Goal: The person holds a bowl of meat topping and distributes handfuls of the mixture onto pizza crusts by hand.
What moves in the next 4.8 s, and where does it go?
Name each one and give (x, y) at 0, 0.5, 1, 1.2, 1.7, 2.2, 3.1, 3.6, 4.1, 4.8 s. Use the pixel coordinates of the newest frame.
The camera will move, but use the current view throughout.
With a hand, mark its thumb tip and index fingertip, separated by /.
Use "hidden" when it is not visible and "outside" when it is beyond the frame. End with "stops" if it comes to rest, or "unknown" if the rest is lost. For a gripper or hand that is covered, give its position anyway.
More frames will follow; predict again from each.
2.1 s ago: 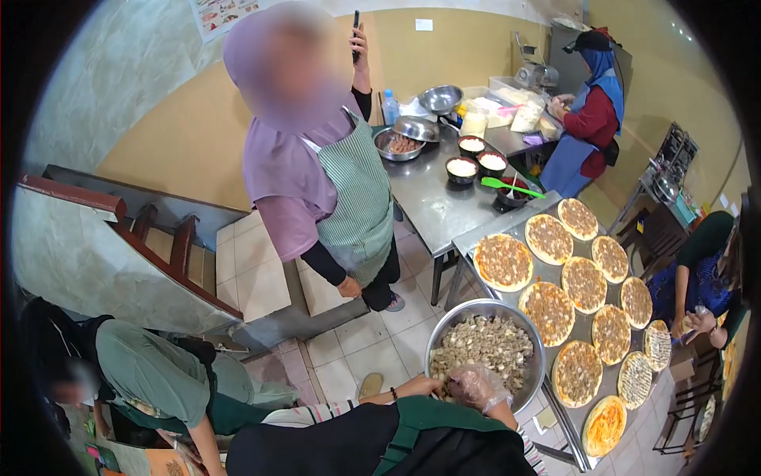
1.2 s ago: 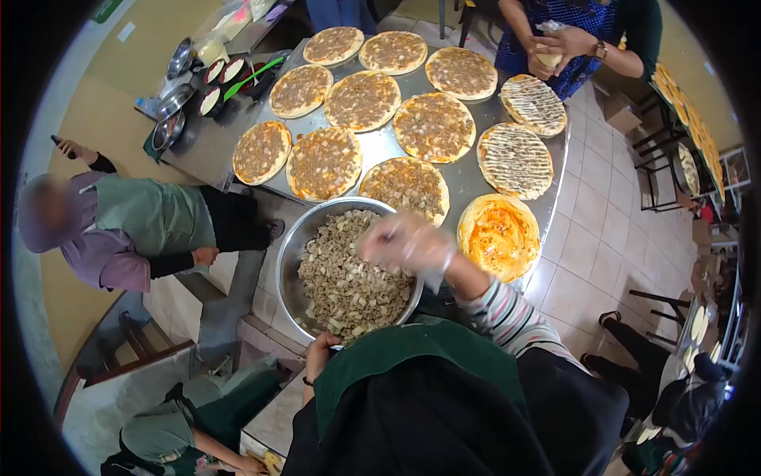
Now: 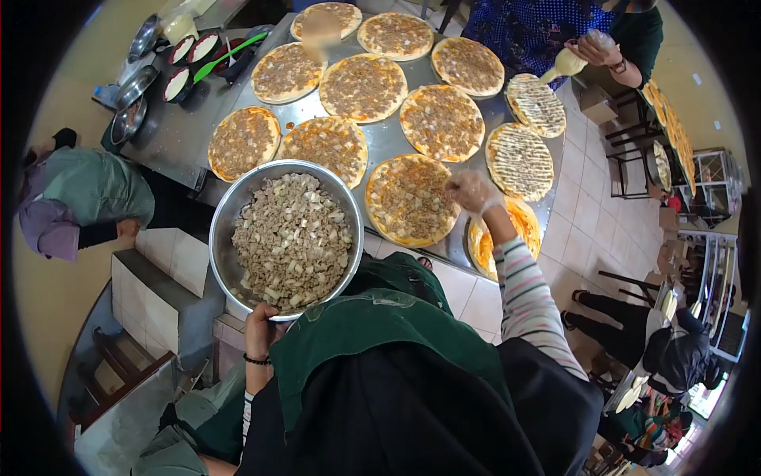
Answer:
steel bowl of meat topping: (287, 240) (275, 246) (342, 255) (420, 275) (455, 327) (463, 334) (494, 352) (500, 351) (497, 355) (493, 356)
left hand: (270, 306)/(284, 299) (277, 305)/(278, 302) (344, 321)/(347, 315) (415, 341)/(417, 333) (455, 379)/(459, 381) (468, 380)/(470, 383) (525, 378)/(513, 367) (526, 379)/(518, 369) (526, 379)/(515, 371) (521, 379)/(509, 373)
right hand: (451, 193)/(449, 193) (432, 207)/(439, 206) (372, 278)/(351, 244) (404, 334)/(384, 308) (474, 360)/(462, 357) (528, 275)/(523, 268) (519, 241)/(511, 240) (519, 256)/(514, 256) (508, 269)/(503, 267) (501, 267)/(492, 266)

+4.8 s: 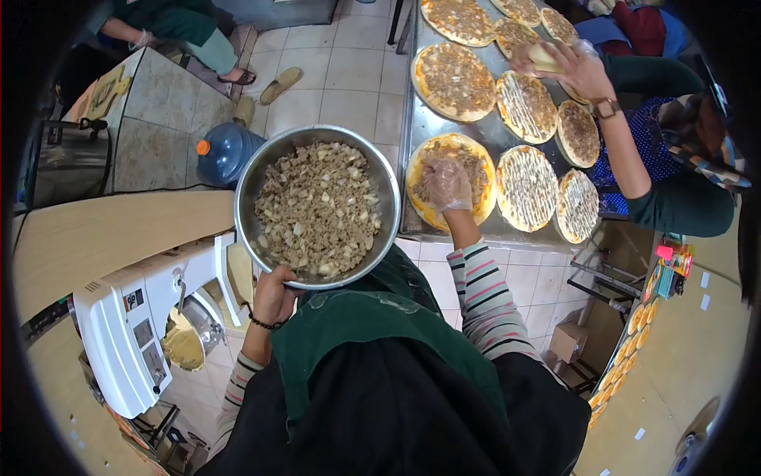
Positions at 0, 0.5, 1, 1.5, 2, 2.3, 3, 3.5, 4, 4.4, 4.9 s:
steel bowl of meat topping: (316, 207) (326, 207) (322, 206) (315, 207) (312, 208) (315, 207) (319, 208) (320, 211) (323, 220) (323, 227) (324, 231)
left hand: (291, 273)/(294, 254) (299, 273)/(303, 257) (293, 271)/(294, 261) (287, 273)/(291, 255) (286, 275)/(288, 257) (286, 275)/(294, 255) (288, 277)/(292, 252) (290, 281)/(294, 257) (292, 284)/(299, 274) (293, 290)/(298, 275) (298, 299)/(302, 273)
right hand: (435, 171)/(431, 162) (323, 259)/(323, 246) (462, 148)/(462, 145) (436, 162)/(437, 157) (435, 170)/(433, 164) (447, 158)/(444, 157) (479, 164)/(478, 160) (465, 150)/(465, 147) (467, 207)/(464, 204) (458, 213)/(451, 203) (443, 210)/(442, 206)

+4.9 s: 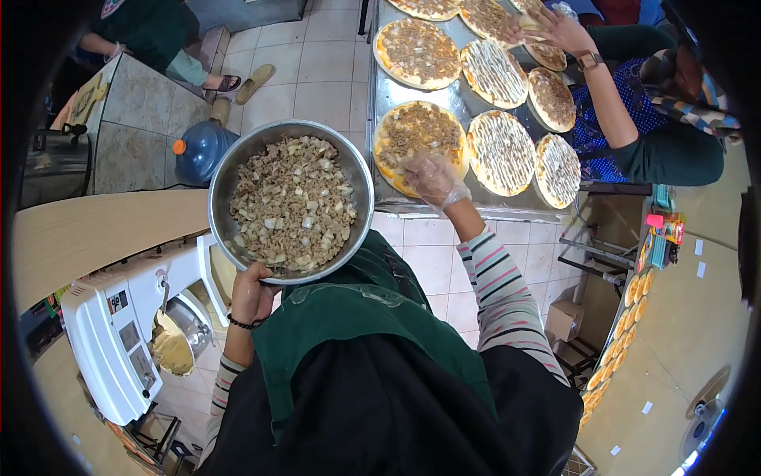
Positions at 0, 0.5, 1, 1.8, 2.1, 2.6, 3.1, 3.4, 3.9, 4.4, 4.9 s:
steel bowl of meat topping: (291, 202) (293, 203) (294, 202) (297, 202) (297, 204) (300, 244) (312, 318) (319, 336) (350, 329) (365, 330) (357, 338)
left hand: (267, 273)/(272, 249) (268, 270)/(273, 262) (270, 270)/(276, 254) (268, 271)/(270, 259) (270, 272)/(276, 261) (288, 311)/(289, 314) (326, 380)/(320, 354) (341, 391)/(334, 369) (381, 383)/(369, 363) (400, 379)/(390, 362) (392, 384)/(383, 371)
right hand: (413, 175)/(412, 170) (435, 187)/(435, 183) (420, 181)/(418, 175) (433, 162)/(429, 156) (465, 149)/(460, 145) (453, 138)/(458, 133) (406, 138)/(407, 134) (396, 140)/(399, 136) (404, 172)/(404, 169) (390, 154)/(391, 148) (411, 138)/(410, 140)

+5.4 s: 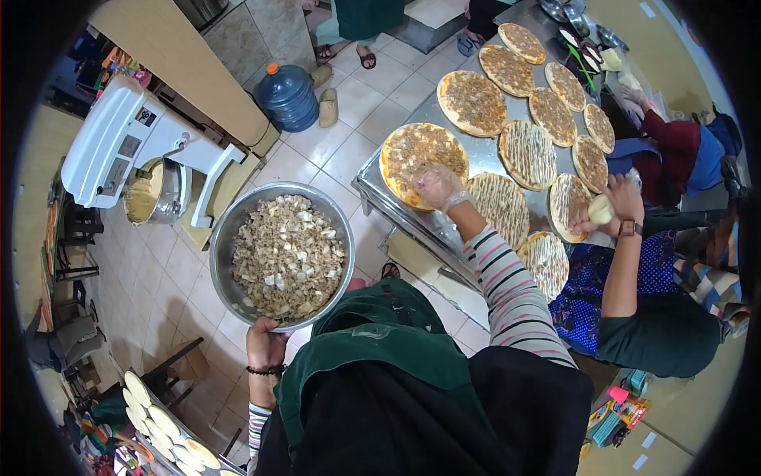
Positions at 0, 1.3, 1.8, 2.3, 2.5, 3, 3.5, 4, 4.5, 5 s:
steel bowl of meat topping: (282, 257) (313, 264) (336, 252) (324, 260) (319, 261) (320, 257) (316, 263) (304, 273) (300, 273) (291, 273)
left hand: (272, 321)/(277, 306) (308, 328)/(313, 311) (328, 320)/(332, 305) (319, 325)/(325, 311) (316, 322)/(321, 309) (316, 319)/(318, 307) (316, 324)/(318, 310) (303, 337)/(307, 317) (300, 335)/(304, 317) (294, 337)/(296, 323)
right hand: (419, 186)/(420, 187) (446, 185)/(444, 183) (348, 302)/(347, 297) (432, 190)/(429, 185) (436, 184)/(437, 185) (424, 190)/(425, 191) (445, 184)/(437, 181) (430, 190)/(431, 192) (407, 173)/(409, 171) (427, 131)/(432, 134)

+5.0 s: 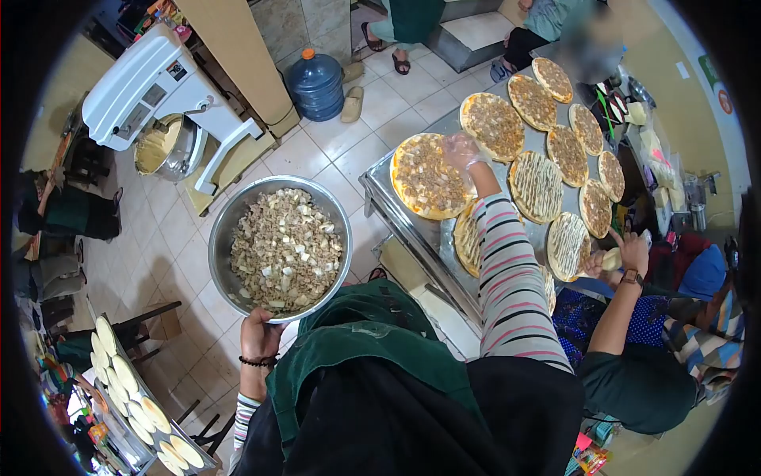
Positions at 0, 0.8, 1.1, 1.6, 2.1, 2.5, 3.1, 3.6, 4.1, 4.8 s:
steel bowl of meat topping: (279, 249) (291, 270) (302, 295) (283, 372) (271, 364) (269, 382) (269, 399) (288, 416) (289, 412) (337, 425)
left hand: (268, 313)/(273, 300) (287, 339)/(290, 321) (301, 363)/(305, 357) (312, 425)/(307, 418) (306, 419)/(302, 410) (315, 418)/(312, 412) (312, 382)/(312, 377) (290, 376)/(292, 380) (310, 381)/(309, 383) (355, 398)/(351, 401)
right hand: (442, 142)/(446, 146) (451, 164)/(449, 161) (329, 301)/(324, 298) (454, 162)/(446, 159) (522, 224)/(516, 221) (405, 194)/(397, 190) (276, 409)/(276, 429) (266, 436)/(275, 453) (249, 408)/(251, 422) (366, 416)/(370, 426)

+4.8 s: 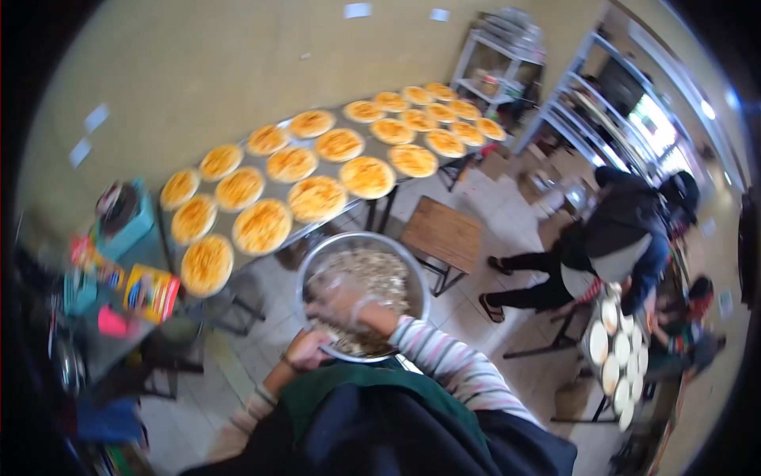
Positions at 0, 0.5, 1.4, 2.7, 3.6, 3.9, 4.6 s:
steel bowl of meat topping: (363, 296) (263, 283) (251, 232) (128, 326) (173, 344) (191, 350) (178, 360)
left hand: (328, 339)/(336, 332) (248, 316)/(253, 319) (232, 257)/(235, 259) (158, 370)/(159, 371) (154, 391)/(155, 393) (167, 392)/(173, 397) (171, 413)/(176, 408)
right hand: (314, 311)/(313, 290) (249, 283)/(257, 278) (237, 234)/(237, 231) (122, 361)/(104, 350) (144, 341)/(154, 337) (159, 349)/(177, 331) (160, 379)/(155, 369)

